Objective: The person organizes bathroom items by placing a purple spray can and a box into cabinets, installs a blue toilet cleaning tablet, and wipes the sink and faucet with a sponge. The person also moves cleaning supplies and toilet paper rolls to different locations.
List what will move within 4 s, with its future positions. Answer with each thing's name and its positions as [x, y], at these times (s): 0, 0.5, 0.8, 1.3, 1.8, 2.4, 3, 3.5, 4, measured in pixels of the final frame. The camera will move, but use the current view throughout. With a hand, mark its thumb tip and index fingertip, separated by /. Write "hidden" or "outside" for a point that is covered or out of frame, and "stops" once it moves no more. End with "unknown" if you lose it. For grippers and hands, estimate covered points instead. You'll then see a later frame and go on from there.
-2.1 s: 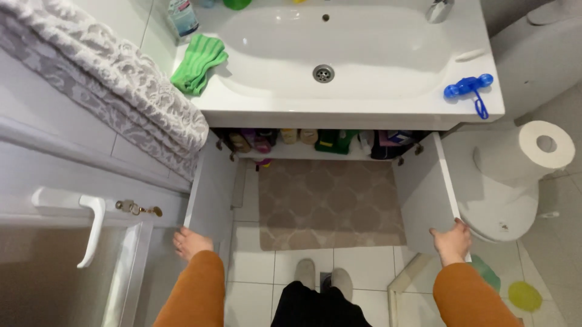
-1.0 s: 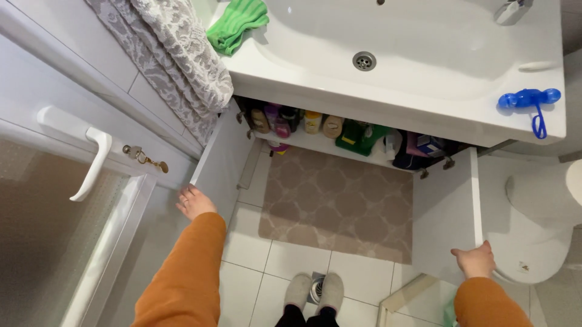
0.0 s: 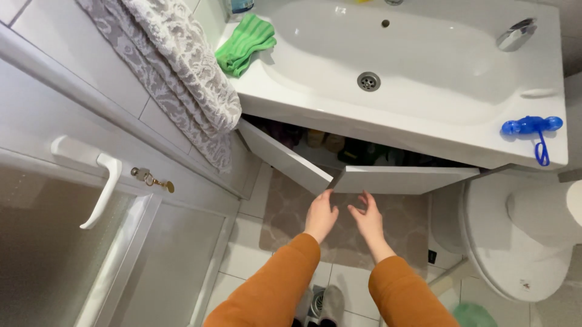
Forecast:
small chrome holder: [516, 35] [516, 35] [516, 35] [516, 35] [516, 35] [516, 35] [516, 37] [525, 35] [566, 14]
small white brush: [537, 93] [537, 93] [537, 93] [537, 93] [537, 93] [537, 93] [526, 103] [565, 53] outside
left hand: [334, 208]/[332, 191] [335, 217]/[339, 207] [340, 217]/[343, 210] [402, 212]/[406, 199] [401, 141]/[409, 134] [464, 68]/[472, 66] [513, 51]/[508, 27] [525, 46]/[523, 28] [576, 28]/[578, 0]
right hand: [349, 205]/[366, 190] [374, 224]/[381, 208] [400, 222]/[407, 203] [490, 213]/[496, 187] [499, 152]/[508, 133] [546, 112]/[549, 105] [535, 110]/[527, 93] [575, 57]/[568, 48] outside

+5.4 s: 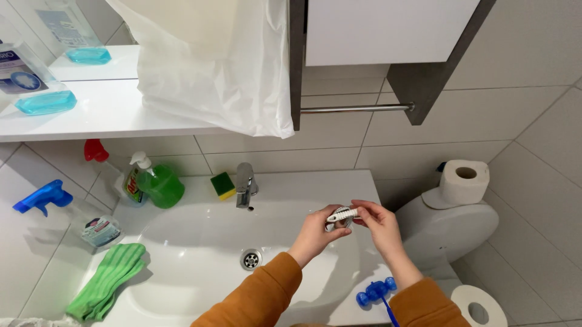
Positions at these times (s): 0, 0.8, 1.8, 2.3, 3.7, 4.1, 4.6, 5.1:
small chrome holder: [340, 220] [348, 212] [350, 201] [358, 192] outside hidden hidden hidden
small white brush: [342, 215] [351, 210] [348, 197] [355, 191] outside hidden hidden hidden
left hand: [350, 233]/[347, 207] [361, 225]/[357, 205] [367, 207]/[352, 191] [363, 208]/[356, 192] [451, 15]/outside outside unknown
right hand: [358, 208]/[355, 202] [354, 215]/[351, 193] [370, 200]/[354, 189] [371, 187]/[349, 187] [457, 17]/outside outside unknown

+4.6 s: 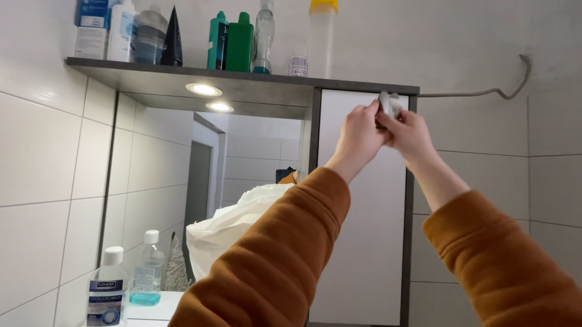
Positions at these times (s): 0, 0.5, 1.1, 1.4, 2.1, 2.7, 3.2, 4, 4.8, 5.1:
small chrome holder: [388, 107] [357, 60] [350, 69] [355, 69] stops
small white brush: [393, 103] [363, 54] [356, 67] stops
clear bottle of blue mouthwash: [108, 292] [108, 292] [108, 292] [108, 292] [108, 292] [112, 286] [137, 257] [236, 100] [310, 15] [301, 23]
left hand: [387, 132]/[379, 107] [335, 108]/[332, 80] [332, 111]/[330, 79] [332, 119]/[329, 84] outside/[193, 300] [130, 319]/[65, 312] [165, 290]/[135, 270] [220, 133]/[231, 126] [271, 97]/[268, 67] [263, 102]/[269, 69]
right hand: [379, 112]/[388, 122] [353, 66]/[371, 67] [349, 73]/[366, 76] [352, 72]/[380, 74] [195, 304]/[208, 282] outside/[141, 312] [153, 290]/[163, 275] [217, 150]/[254, 114] [302, 46]/[332, 9] [294, 52]/[310, 22]

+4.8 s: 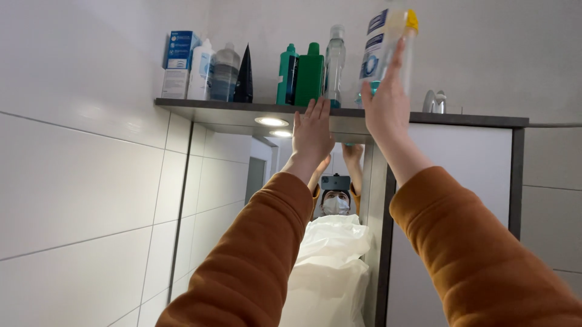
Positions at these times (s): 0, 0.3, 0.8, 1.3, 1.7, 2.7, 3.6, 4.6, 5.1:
clear bottle of blue mouthwash: [378, 50] [366, 56] [357, 64] [353, 65] [355, 64] [352, 78] hidden hidden hidden
left hand: [328, 130]/[327, 99] [320, 134]/[328, 101] [324, 138]/[327, 102] [326, 143]/[328, 103] [326, 134]/[328, 105] [326, 153]/[325, 128] outside outside outside
right hand: [367, 81]/[406, 42] [357, 85]/[376, 54] [346, 96]/[364, 70] [345, 105]/[355, 86] [351, 103]/[356, 87] [347, 136]/[354, 118] outside outside unknown

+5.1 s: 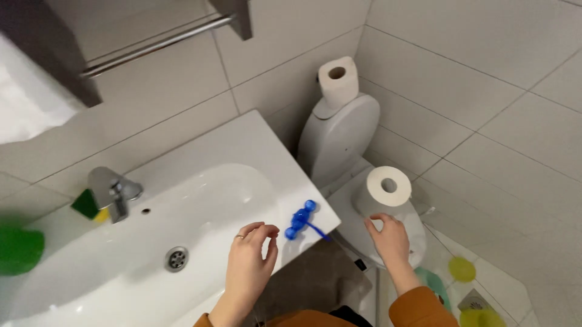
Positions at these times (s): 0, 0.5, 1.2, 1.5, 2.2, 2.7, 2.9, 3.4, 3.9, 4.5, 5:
large white paper roll: [385, 191] [385, 191] [385, 192] [397, 184] [300, 119] [241, 116] [238, 124] stops
blue toilet rim block: [301, 220] [301, 220] [301, 220] [301, 220] [301, 220] [301, 220] [301, 220] [304, 223] [378, 208] [445, 188] [488, 179]
left hand: [271, 242]/[276, 236] [399, 189]/[401, 184] [379, 172]/[380, 168] [381, 179]/[379, 168] [309, 153]/[264, 120] [244, 149]/[203, 129] [274, 183]/[272, 163] [304, 179]/[307, 164] [381, 194]/[381, 192] [460, 173]/[458, 171] [508, 161]/[506, 163]
right hand: [366, 219]/[370, 220] [420, 196]/[432, 192] [392, 183]/[400, 177] [409, 176]/[413, 166] [316, 108]/[325, 80] [263, 107]/[273, 90] [314, 180]/[316, 172] [322, 227]/[324, 227] [386, 186]/[380, 189] [490, 157]/[485, 180] [539, 162]/[528, 165]

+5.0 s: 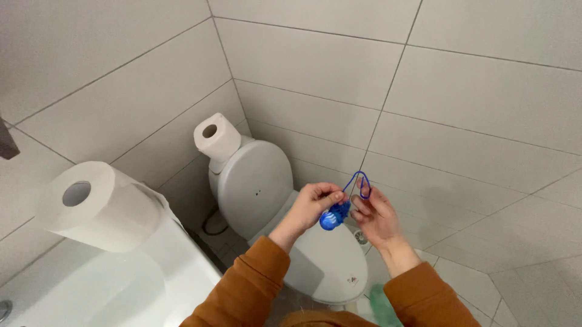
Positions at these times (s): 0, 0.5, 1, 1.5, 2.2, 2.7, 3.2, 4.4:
blue toilet rim block: [335, 214] [335, 208] [330, 219] [379, 238] [406, 271] [407, 287] [403, 287] [356, 244]
white toilet lid: [326, 259] [326, 259] [326, 259] [326, 259] [326, 259] [326, 259] [328, 250] [277, 195]
left hand: [344, 194]/[346, 195] [343, 185]/[345, 187] [333, 200]/[334, 197] [381, 234]/[380, 232] [395, 273]/[396, 270] [371, 308]/[377, 298] [382, 290]/[385, 288] [262, 185]/[260, 175]
right hand: [371, 188]/[364, 193] [381, 175]/[370, 184] [370, 179]/[367, 192] [399, 225]/[397, 226] [413, 272]/[416, 273] [414, 292]/[418, 293] [416, 291]/[420, 292] [365, 241]/[369, 240]

